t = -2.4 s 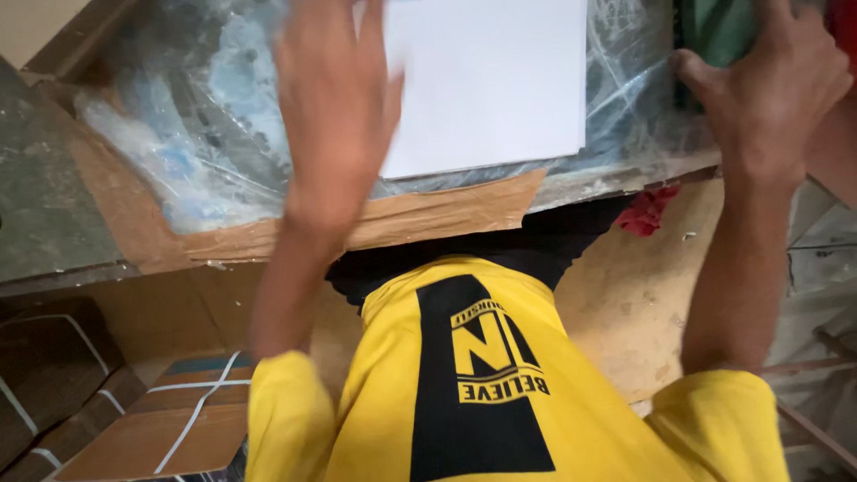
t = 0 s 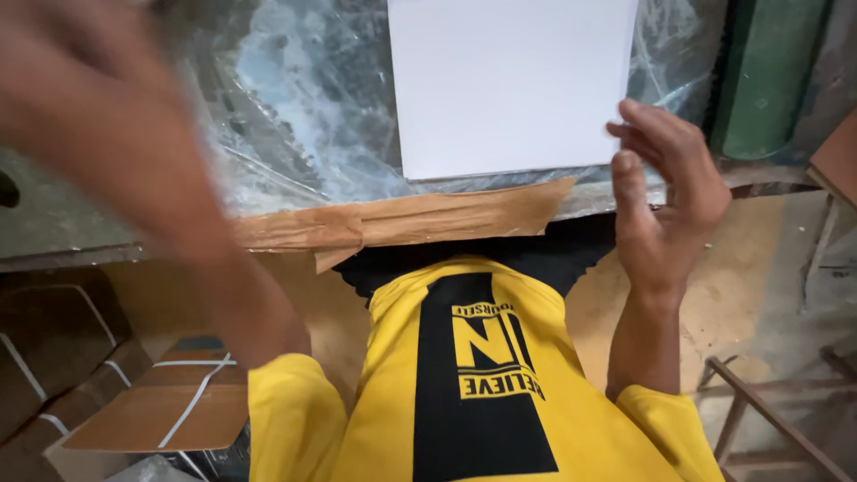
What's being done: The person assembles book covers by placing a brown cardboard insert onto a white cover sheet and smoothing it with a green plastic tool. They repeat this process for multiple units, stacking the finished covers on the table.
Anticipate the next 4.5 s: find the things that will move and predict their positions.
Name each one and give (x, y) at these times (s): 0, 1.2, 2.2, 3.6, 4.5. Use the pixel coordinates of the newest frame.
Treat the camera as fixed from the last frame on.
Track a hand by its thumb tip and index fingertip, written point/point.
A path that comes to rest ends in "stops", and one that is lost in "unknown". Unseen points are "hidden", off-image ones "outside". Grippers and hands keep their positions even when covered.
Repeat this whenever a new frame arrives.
brown cardboard insert: hidden (509, 91) (510, 86) outside outside
white cover sheet: (513, 80) (513, 80) (515, 86) outside outside
right hand: (619, 145)/(630, 106) (493, 148)/(504, 88) (492, 145)/(502, 86) (716, 132)/(749, 84) outside

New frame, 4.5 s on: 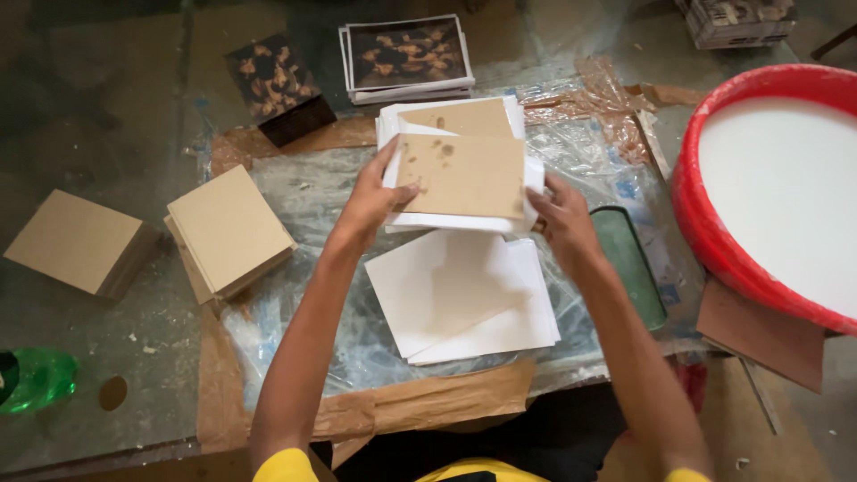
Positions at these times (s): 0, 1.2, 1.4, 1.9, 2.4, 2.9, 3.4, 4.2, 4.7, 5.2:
green plastic brush tool: (629, 265) (629, 265) (629, 265) (629, 265) (629, 265) (616, 278) (584, 271) (544, 315) (351, 323) (623, 316)
brown cardboard insert: (461, 175) (423, 227) (423, 227) (423, 227) (423, 227) (423, 227) (423, 227) hidden hidden hidden
white cover sheet: (463, 179) (425, 230) (425, 230) (425, 230) (425, 230) (425, 230) (425, 230) hidden hidden hidden
thin stack of white sheets: (462, 295) (429, 331) (443, 326) (463, 332) stops
white cover sheet: hidden (434, 317) (455, 318) (468, 330) stops
left hand: (416, 190)/(400, 138) (390, 362)/(351, 330) (396, 368)/(363, 333) (424, 379)/(404, 338) (432, 382)/(413, 344) (432, 379)/(412, 341) (435, 388)/(414, 332) (421, 388)/(406, 341) (550, 433)/(547, 391) (364, 382)/(360, 351)
right hand: (532, 192)/(519, 177) (493, 323)/(513, 299) (511, 329)/(522, 329) (522, 347)/(534, 312) (531, 354)/(552, 318) (606, 330)/(627, 282) (568, 282)/(600, 254) (521, 361)/(543, 317) (353, 401)/(368, 332) (615, 337)/(635, 307)

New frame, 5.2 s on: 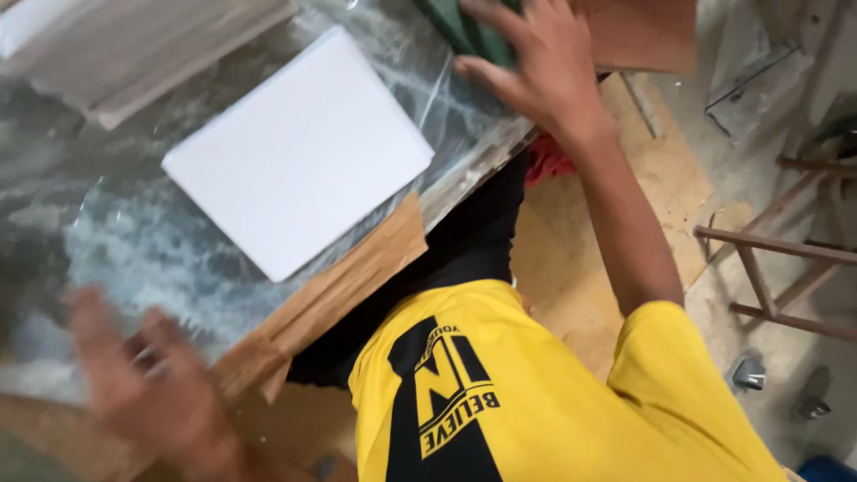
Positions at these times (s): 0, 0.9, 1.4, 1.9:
stained cardboard scraper: (643, 32) (605, 145) (533, 102) (588, 97)
left hand: (157, 311)/(105, 284) (229, 301)/(205, 277) (226, 306)/(200, 282) (219, 310)/(197, 287)
right hand: (466, 64)/(477, 1) (594, 187)/(580, 197) (524, 141)/(527, 156) (587, 127)/(591, 137)

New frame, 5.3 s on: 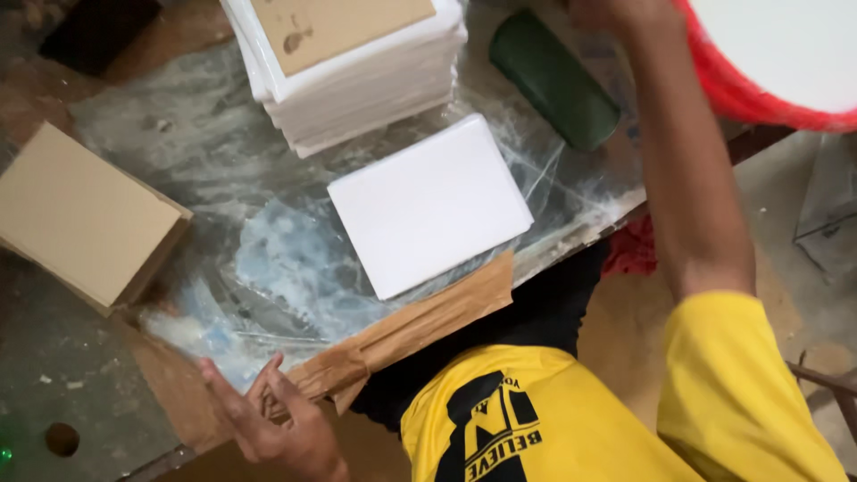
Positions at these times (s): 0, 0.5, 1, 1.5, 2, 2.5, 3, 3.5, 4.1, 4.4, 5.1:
stained cardboard scraper: hidden (614, 128) (607, 171) (629, 175) (590, 138) (684, 241) (589, 168) (712, 221) outside (845, 176) (811, 202)
left hand: (269, 366)/(201, 360) (296, 340)/(243, 324) (281, 340)/(238, 330) (268, 327)/(220, 313) (267, 333)/(226, 314) (233, 370)/(186, 365) (270, 348)/(235, 333) (291, 317)/(260, 291) (354, 279)/(334, 248) (339, 285)/(317, 258) (362, 286)/(339, 254)

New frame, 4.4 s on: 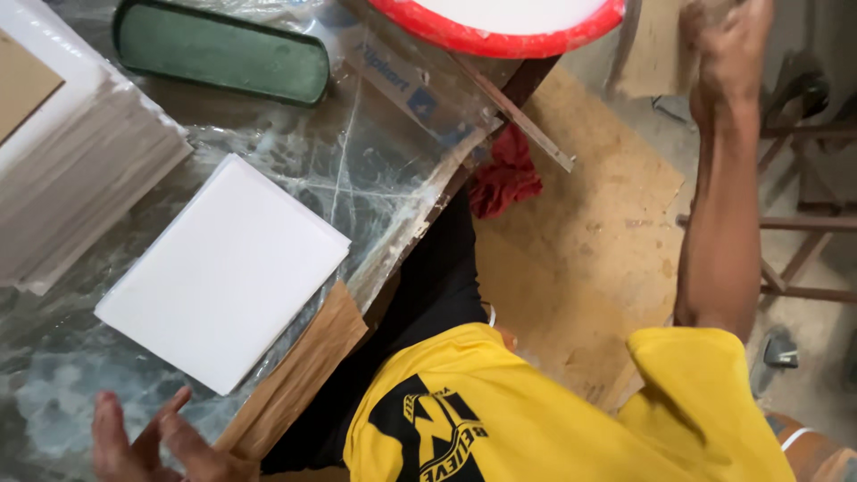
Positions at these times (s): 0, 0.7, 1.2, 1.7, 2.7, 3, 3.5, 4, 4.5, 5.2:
green plastic brush tool: (221, 51) (221, 51) (221, 51) (227, 38) (303, 86) stops
stained cardboard scraper: (656, 47) (641, 83) (530, 81) (479, 91) stops
brown cardboard insert: outside outside outside outside (121, 342) (182, 305) (227, 274) (225, 274) (231, 273) (236, 267)
left hand: (165, 418)/(112, 412) (177, 417)/(120, 407) (146, 422)/(83, 411) (214, 350)/(120, 306) outside (204, 367)/(174, 336) (245, 345)/(210, 323) (179, 315)/(106, 310) (174, 316)/(111, 317) (174, 313)/(121, 315)
right hand: (677, 26)/outside (648, 111)/(652, 84) (520, 76)/(519, 105) (273, 83)/(223, 26) (274, 218)/(249, 206) (292, 239)/(271, 221) (303, 238)/(284, 223) (259, 305)/(226, 273) stops

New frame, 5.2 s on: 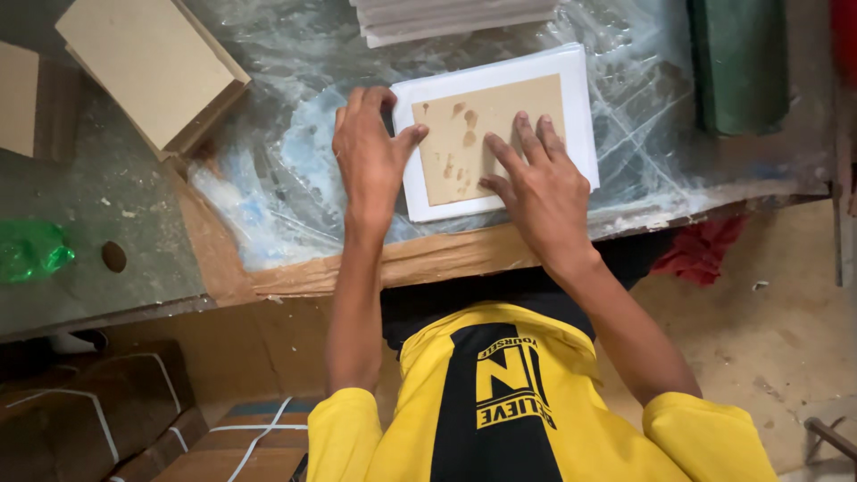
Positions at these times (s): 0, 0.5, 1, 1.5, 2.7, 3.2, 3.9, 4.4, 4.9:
green plastic brush tool: (739, 60) (739, 60) (739, 60) (739, 60) (585, 67) outside (745, 31) stops
brown cardboard insert: (490, 139) (489, 136) outside outside stops
white cover sheet: (493, 134) (494, 132) outside outside stops
brown cardboard insert: (145, 64) (145, 64) (145, 64) (145, 64) (145, 64) (145, 64) (158, 39) (496, 119) (494, 114)
left hand: (422, 133)/(393, 102) (417, 118)/(397, 105) (423, 40)/outside unknown
right hand: (486, 182)/(492, 137) (484, 176)/(495, 130) (607, 166)/(614, 136) (693, 119)/(738, 68) (539, 150)/(599, 55) (582, 76)/outside (597, 153)/(610, 105) (572, 148)/(575, 104) (576, 144)/(572, 98)

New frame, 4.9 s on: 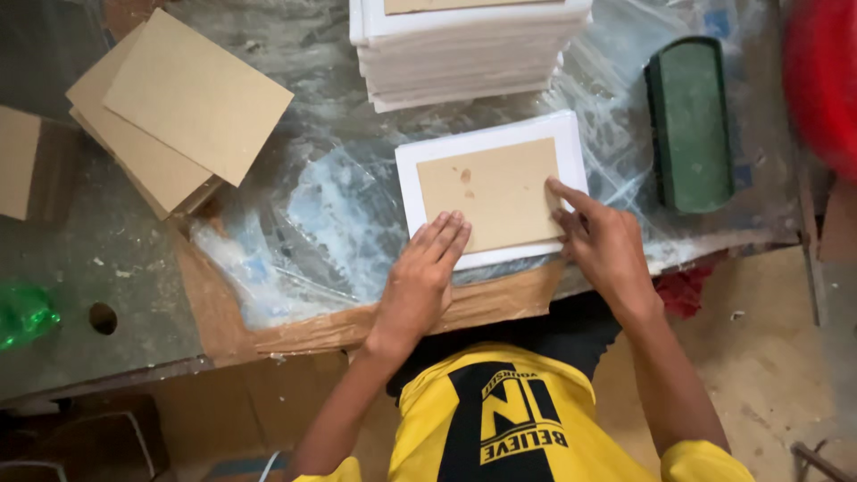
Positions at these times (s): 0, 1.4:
left hand: (442, 265)/(466, 223) (436, 165)/(404, 130)
right hand: (562, 219)/(555, 180) (516, 209)/(516, 176)

